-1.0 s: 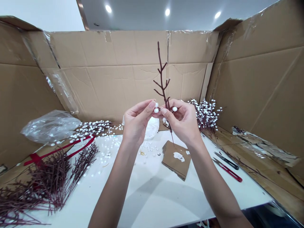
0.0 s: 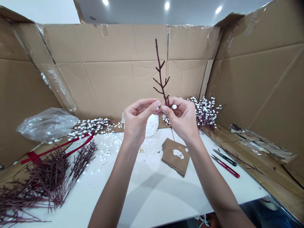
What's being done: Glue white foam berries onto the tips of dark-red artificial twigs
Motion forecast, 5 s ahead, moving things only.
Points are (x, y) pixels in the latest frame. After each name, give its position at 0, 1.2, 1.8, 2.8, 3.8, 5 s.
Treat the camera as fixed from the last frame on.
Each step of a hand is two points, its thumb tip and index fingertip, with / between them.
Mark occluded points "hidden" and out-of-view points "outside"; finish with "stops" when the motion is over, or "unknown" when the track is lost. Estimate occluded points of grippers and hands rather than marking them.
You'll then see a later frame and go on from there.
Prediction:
dark-red branched twig: (165, 97) (165, 92) (180, 91) (174, 95) (163, 101) (163, 104)
white foam berry: (159, 104) (172, 88) hidden hidden hidden hidden
left hand: (160, 105)/(157, 102) (164, 127)/(163, 131) (170, 127)/(167, 134) (140, 152)/(141, 152) (155, 99)/(154, 98) (158, 103)/(158, 103)
right hand: (158, 104)/(163, 112) (186, 88)/(183, 85) (184, 89)/(181, 91) (172, 96)/(174, 100) (161, 104)/(164, 108) (161, 107)/(162, 111)

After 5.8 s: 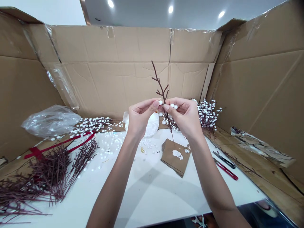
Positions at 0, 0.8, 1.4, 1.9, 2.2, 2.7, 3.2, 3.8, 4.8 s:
dark-red branched twig: (165, 103) (164, 100) (175, 103) (174, 104) (176, 103) (179, 104) (172, 108) (167, 113) (167, 113)
white foam berry: (161, 103) (165, 88) hidden hidden hidden hidden hidden hidden hidden
left hand: (159, 102)/(160, 101) (169, 123)/(166, 130) (172, 129)/(169, 137) (172, 131)/(169, 138) (173, 132)/(169, 139) (148, 152)/(147, 153) (150, 125)/(148, 124) (152, 100)/(152, 102) (155, 102)/(153, 101)
right hand: (161, 106)/(162, 109) (175, 95)/(174, 97) (176, 95)/(176, 95) (172, 96)/(174, 99) (172, 96)/(175, 100) (173, 95)/(174, 100) (166, 101)/(168, 105) (159, 105)/(163, 110) (159, 105)/(163, 112)

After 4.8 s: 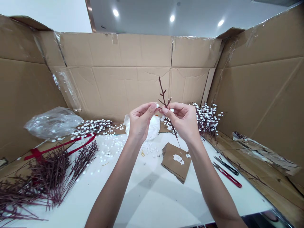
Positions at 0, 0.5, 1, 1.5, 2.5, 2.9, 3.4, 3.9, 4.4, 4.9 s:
dark-red branched twig: (169, 116) (169, 116) (169, 116) (169, 115) (168, 105) (179, 106) (180, 108) (183, 108) (180, 109) (175, 113)
white foam berry: (157, 106) (159, 105) (161, 106) (161, 104) (172, 88) hidden hidden hidden hidden hidden
left hand: (158, 105)/(156, 105) (159, 105)/(156, 105) (160, 106)/(159, 105) (159, 105)/(159, 103) (173, 129)/(170, 132) (172, 135)/(169, 141) (175, 138)/(171, 143) (156, 141)/(156, 139) (151, 151)/(150, 152) (153, 126)/(151, 126)
right hand: (161, 109)/(165, 115) (164, 110)/(165, 115) (164, 110)/(163, 112) (163, 108)/(165, 111) (180, 98)/(181, 93) (182, 97)/(182, 100) (182, 98)/(182, 102) (186, 94)/(186, 101) (182, 96)/(182, 101) (173, 100)/(175, 105)

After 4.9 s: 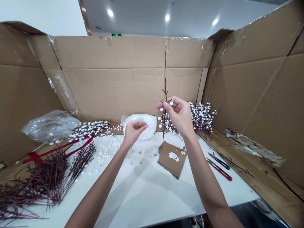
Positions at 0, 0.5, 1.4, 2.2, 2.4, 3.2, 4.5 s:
white foam berry: hidden (149, 105) (151, 107) (153, 107) stops
left hand: (148, 126)/(146, 126) (148, 104)/(146, 105) (151, 105)/(148, 105) (152, 105)/(151, 106) (151, 106)/(151, 107) (149, 151)/(148, 151) (154, 146)/(154, 148)
right hand: (162, 102)/(165, 107) (157, 109)/(160, 113) (158, 111)/(157, 113) (159, 110)/(156, 112) (159, 110)/(157, 112) (160, 106)/(161, 111) (160, 107)/(160, 111)

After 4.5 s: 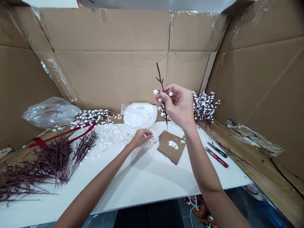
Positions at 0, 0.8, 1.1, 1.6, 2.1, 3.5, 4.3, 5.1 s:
dark-red branched twig: (164, 103) (162, 110) (163, 111) (162, 112) (163, 112) (160, 110) (158, 110) (156, 106)
white foam berry: (155, 92) (151, 98) (152, 99) (149, 102) (151, 103) (148, 101) (148, 100) (159, 85)
white foam berry: hidden (151, 91) (153, 94) (152, 97) (153, 98) (150, 97) (151, 97) (162, 86)
left hand: (153, 135)/(153, 136) (151, 92)/(151, 93) (152, 94)/(153, 94) (152, 98)/(151, 97) (152, 99)/(152, 98) (149, 96)/(148, 97) (146, 95)/(149, 95) (156, 120)/(155, 119)
right hand: (160, 93)/(161, 97) (158, 100)/(159, 105) (159, 101)/(158, 106) (158, 104)/(155, 109) (159, 104)/(158, 109) (158, 103)/(152, 105) (155, 102)/(153, 106) (156, 93)/(163, 93)

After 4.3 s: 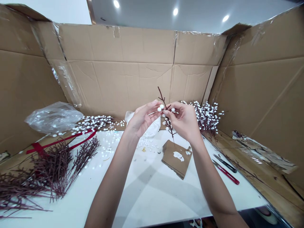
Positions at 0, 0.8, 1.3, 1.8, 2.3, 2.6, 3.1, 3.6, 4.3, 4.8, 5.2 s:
dark-red branched twig: (169, 119) (166, 115) (164, 121) (167, 121) (174, 121) (173, 121) (172, 124) (172, 125) (173, 128) (173, 128) (164, 121)
white foam berry: (159, 110) (170, 95) hidden hidden hidden hidden hidden hidden hidden hidden hidden
white foam berry: (162, 106) (174, 96) hidden hidden hidden hidden hidden hidden hidden hidden hidden
pair of white foam berries: hidden hidden hidden hidden hidden hidden hidden hidden (146, 109) (156, 99) (156, 97)
left hand: (157, 104)/(160, 105) (166, 130)/(164, 128) (163, 135)/(165, 135) (165, 137)/(170, 134) (143, 133)/(145, 130) (132, 149)/(132, 148) (127, 147)/(128, 147) (130, 145)/(129, 142) (147, 109)/(145, 105) (156, 97)/(155, 97) (155, 97)/(152, 96)
right hand: (165, 112)/(164, 115) (168, 103)/(175, 102) (176, 100)/(172, 98) (174, 99)/(172, 101) (179, 98)/(175, 98) (175, 100)/(174, 102) (172, 103)/(172, 104) (170, 104)/(170, 105) (167, 105)/(168, 109) (165, 107)/(163, 107) (166, 104)/(165, 103)

